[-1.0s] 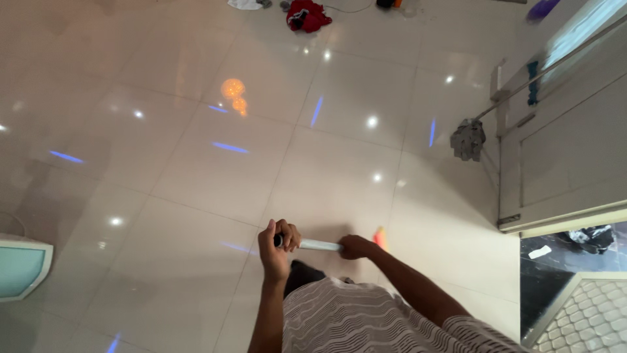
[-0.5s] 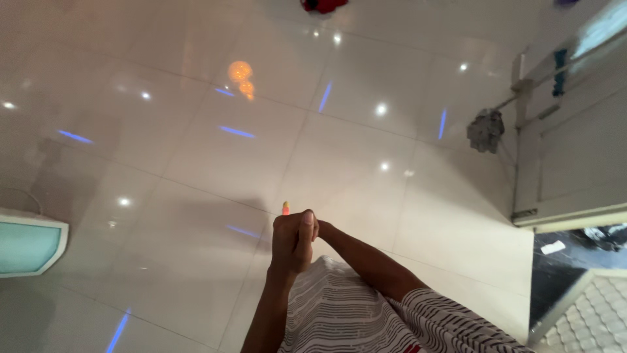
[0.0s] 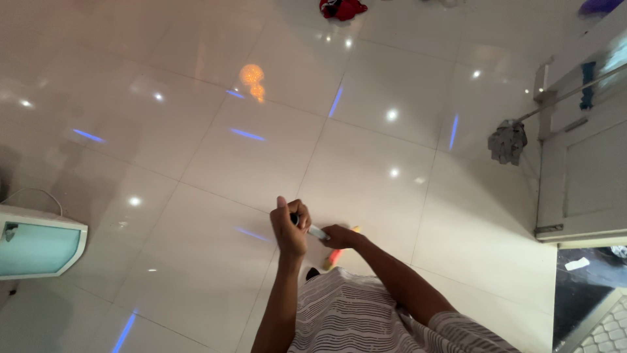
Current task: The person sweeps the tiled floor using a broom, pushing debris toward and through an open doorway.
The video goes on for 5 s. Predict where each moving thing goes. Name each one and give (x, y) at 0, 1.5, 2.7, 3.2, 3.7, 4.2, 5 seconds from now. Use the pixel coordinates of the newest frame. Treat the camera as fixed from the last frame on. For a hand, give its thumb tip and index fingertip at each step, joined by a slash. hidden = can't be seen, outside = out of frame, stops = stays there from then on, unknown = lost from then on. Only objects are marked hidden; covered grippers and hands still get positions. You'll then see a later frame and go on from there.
broom with white handle and red-yellow head: (321, 234) (299, 232) (410, 271) (400, 275) (436, 273) (448, 277) (414, 281)
left hand: (276, 199)/(297, 226) (342, 212)/(339, 234) (424, 261)/(429, 287) (489, 291)/(473, 305) (444, 257)/(442, 286) (447, 260)/(448, 285) (460, 278)/(457, 294)
right hand: (319, 241)/(323, 241) (316, 227)/(316, 236) (393, 270)/(388, 267) (394, 279)/(382, 269) (415, 274)/(416, 270) (425, 275)/(427, 273) (380, 269)/(379, 272)

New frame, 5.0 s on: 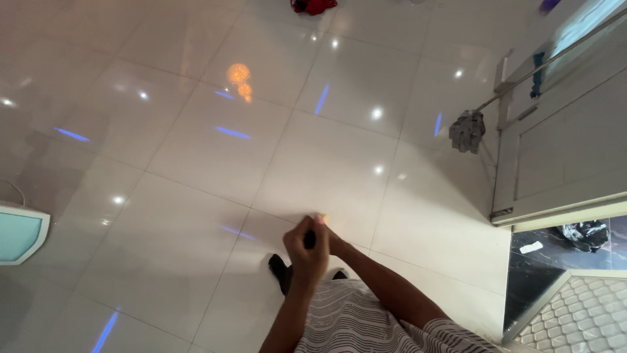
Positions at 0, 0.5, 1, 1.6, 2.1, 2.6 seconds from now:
broom with white handle and red-yellow head: (312, 236) (362, 245) (353, 254) (302, 279) (343, 305) (400, 335)
left hand: (320, 217)/(321, 233) (311, 209)/(318, 230) (337, 244)/(332, 254) (343, 303)/(340, 320) (376, 331)/(374, 345) (364, 324)/outside
right hand: (299, 235)/(299, 238) (362, 249)/(366, 247) (345, 257)/(344, 254) (304, 291)/(304, 285) (363, 330)/(346, 303) (386, 321)/(390, 319)

